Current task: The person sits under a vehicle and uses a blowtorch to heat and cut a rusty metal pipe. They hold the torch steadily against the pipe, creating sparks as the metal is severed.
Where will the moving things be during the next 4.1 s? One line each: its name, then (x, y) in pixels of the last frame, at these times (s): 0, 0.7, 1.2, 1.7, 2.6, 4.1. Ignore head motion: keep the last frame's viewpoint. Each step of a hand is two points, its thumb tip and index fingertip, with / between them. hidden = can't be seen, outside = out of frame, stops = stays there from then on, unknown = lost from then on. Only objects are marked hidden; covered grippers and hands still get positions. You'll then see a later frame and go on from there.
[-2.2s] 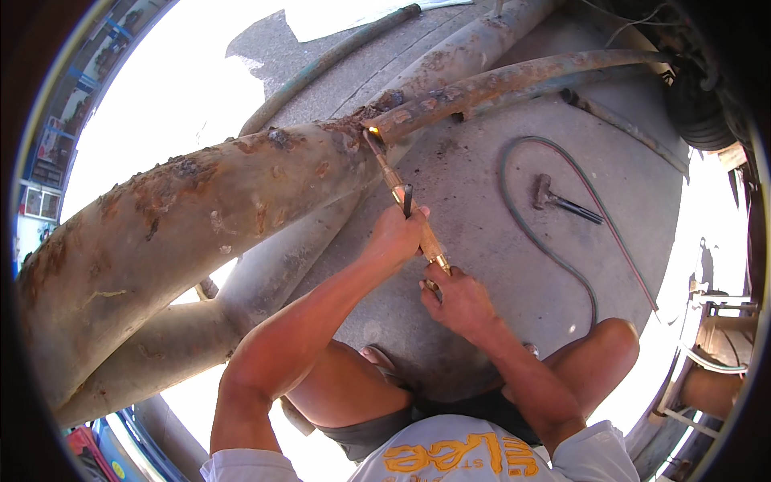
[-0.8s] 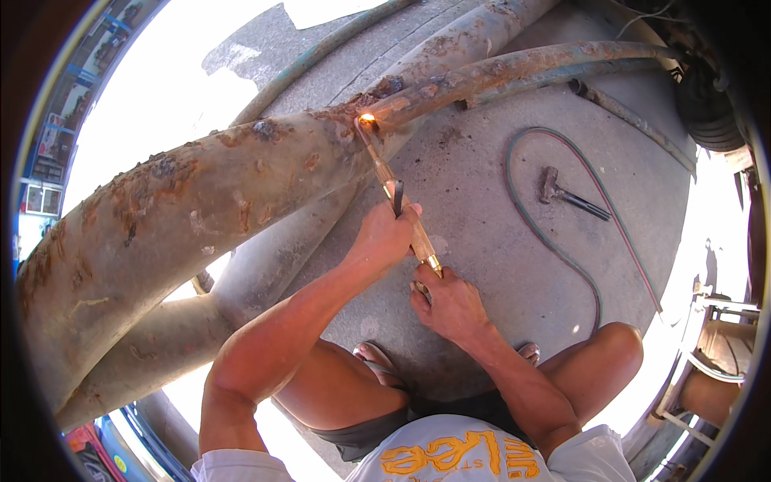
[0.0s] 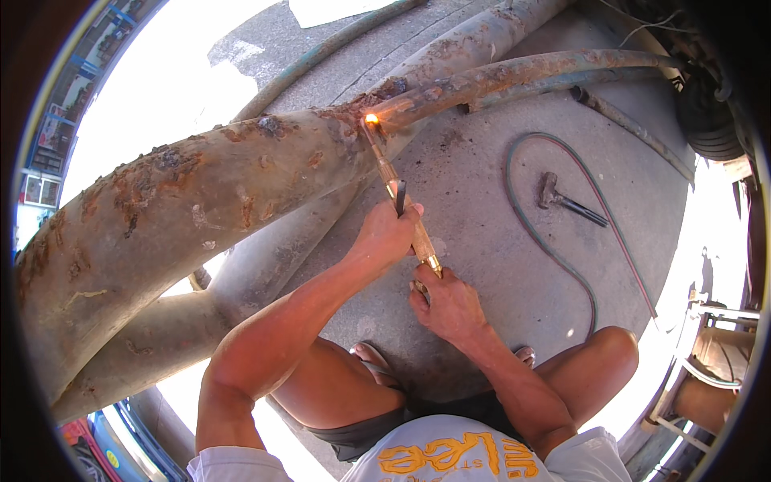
right hand: (418, 293)/(421, 278) (417, 292)/(420, 276) (417, 292)/(420, 274) (420, 290)/(417, 256) stops

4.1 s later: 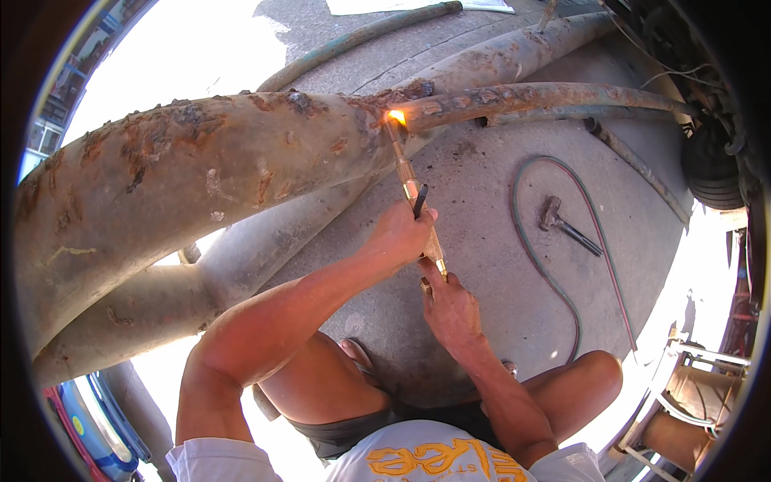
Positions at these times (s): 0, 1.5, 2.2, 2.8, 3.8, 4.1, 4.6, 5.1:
right hand: (427, 292)/(423, 257) (419, 290)/(429, 272) (425, 283)/(435, 268) (422, 286)/(434, 273) (419, 287)/(430, 272) stops

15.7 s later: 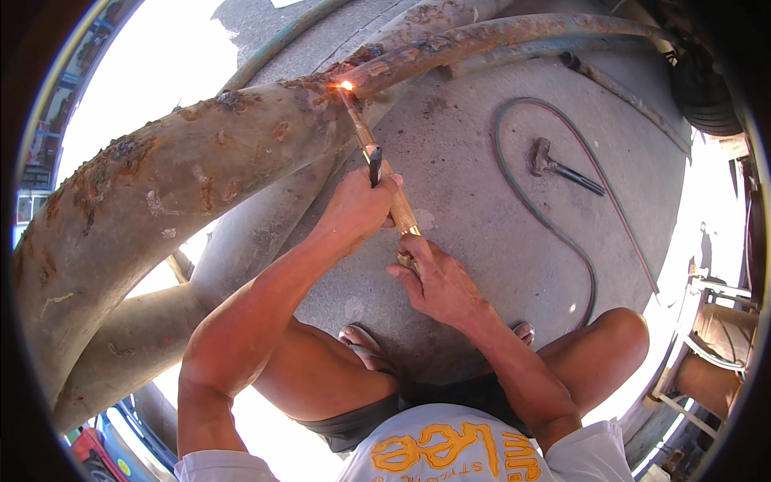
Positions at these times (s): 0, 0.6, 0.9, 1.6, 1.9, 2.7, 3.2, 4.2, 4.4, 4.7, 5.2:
brass cutting torch: (376, 164) (376, 164) (376, 165) (391, 161) (394, 161) (394, 160) (392, 160) (378, 168) stops
left hand: (398, 176)/(393, 191) (396, 176)/(393, 191) (398, 176)/(393, 192) (412, 189)/(400, 199) (413, 182)/(398, 192) (413, 187)/(404, 198) (412, 197)/(404, 199) (398, 186)/(393, 197) stops
right hand: (395, 270)/(405, 248) (394, 271)/(403, 248) (394, 271)/(408, 247) (402, 268)/(418, 244) (407, 265)/(423, 244) (408, 265)/(424, 243) (406, 265)/(421, 243) (392, 272)/(402, 250) stops

